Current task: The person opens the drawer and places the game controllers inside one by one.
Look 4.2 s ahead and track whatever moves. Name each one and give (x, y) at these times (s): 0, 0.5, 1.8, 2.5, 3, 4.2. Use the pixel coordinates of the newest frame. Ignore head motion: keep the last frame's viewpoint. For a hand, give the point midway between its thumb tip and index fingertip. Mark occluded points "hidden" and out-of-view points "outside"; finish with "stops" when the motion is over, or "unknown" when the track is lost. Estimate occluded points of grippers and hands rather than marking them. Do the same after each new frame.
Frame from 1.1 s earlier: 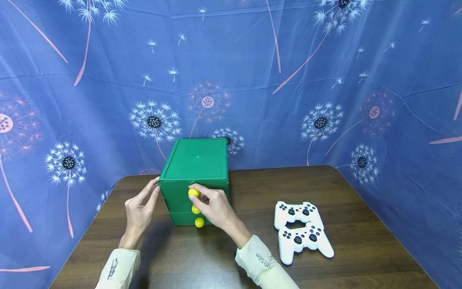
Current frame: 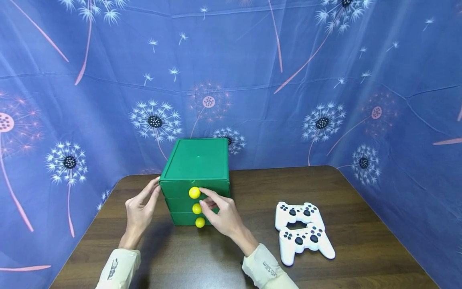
green drawer with yellow knob: (196, 206) (196, 206) (196, 206) (196, 209) (196, 215) (195, 225)
right hand: (202, 199) (201, 214) (195, 212) (195, 217) (194, 223) (192, 235)

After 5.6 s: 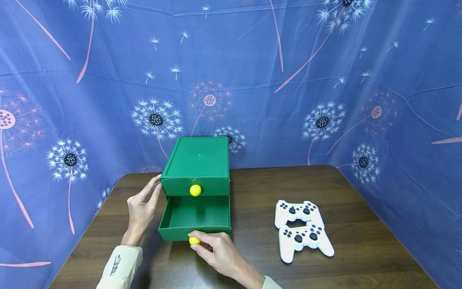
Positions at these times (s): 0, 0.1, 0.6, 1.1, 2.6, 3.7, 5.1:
green drawer with yellow knob: (195, 234) (195, 235) (195, 239) (194, 242) (192, 250) stops
right hand: (192, 245) (192, 246) (191, 250) (191, 253) (189, 262) (214, 274) (310, 223)

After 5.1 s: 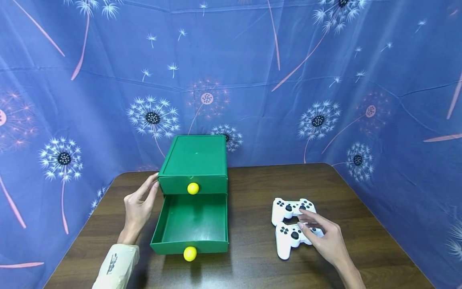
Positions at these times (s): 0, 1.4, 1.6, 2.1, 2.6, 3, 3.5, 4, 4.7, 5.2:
right hand: (306, 220) (319, 213) (319, 213) (318, 211) (317, 210) (316, 209) (318, 211) (319, 210) (318, 206) (315, 208)

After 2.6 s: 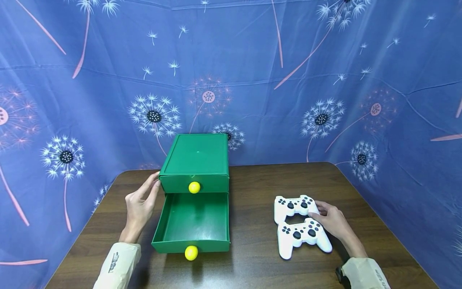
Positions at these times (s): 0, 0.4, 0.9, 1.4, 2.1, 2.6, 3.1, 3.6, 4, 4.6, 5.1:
white game controller: (296, 205) (296, 205) (296, 205) (296, 204) (295, 200) (291, 203) (279, 208) (261, 209) (246, 209) (221, 209) (210, 208)
right hand: (319, 210) (319, 209) (320, 211) (321, 210) (321, 206) (317, 208) (305, 214) (287, 215) (273, 213) (248, 212) (237, 211)

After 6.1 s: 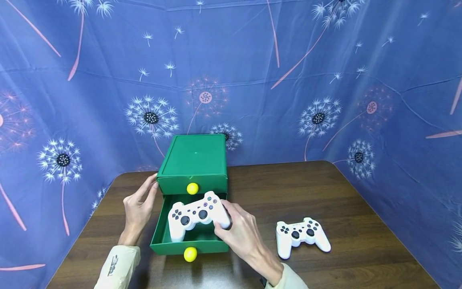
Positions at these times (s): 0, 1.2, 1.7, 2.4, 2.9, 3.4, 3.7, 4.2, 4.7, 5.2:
white game controller: (196, 212) (195, 216) (196, 217) stops
right hand: (221, 214) (216, 218) (217, 220) (216, 220) (210, 229) (202, 250) (199, 258) (193, 262) (189, 261) (189, 260)

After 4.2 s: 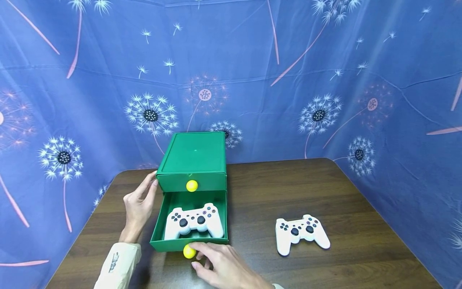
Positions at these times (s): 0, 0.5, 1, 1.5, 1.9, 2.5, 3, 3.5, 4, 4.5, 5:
green drawer with yellow knob: (190, 245) (189, 245) (190, 244) (190, 240) (191, 235) (192, 227) (193, 222) (193, 217) (193, 213) (193, 211) (193, 209)
right hand: (193, 260) (189, 258) (188, 257) (189, 252) (191, 246) (192, 237) (192, 231) (193, 225) (193, 221) (193, 219) (194, 216)

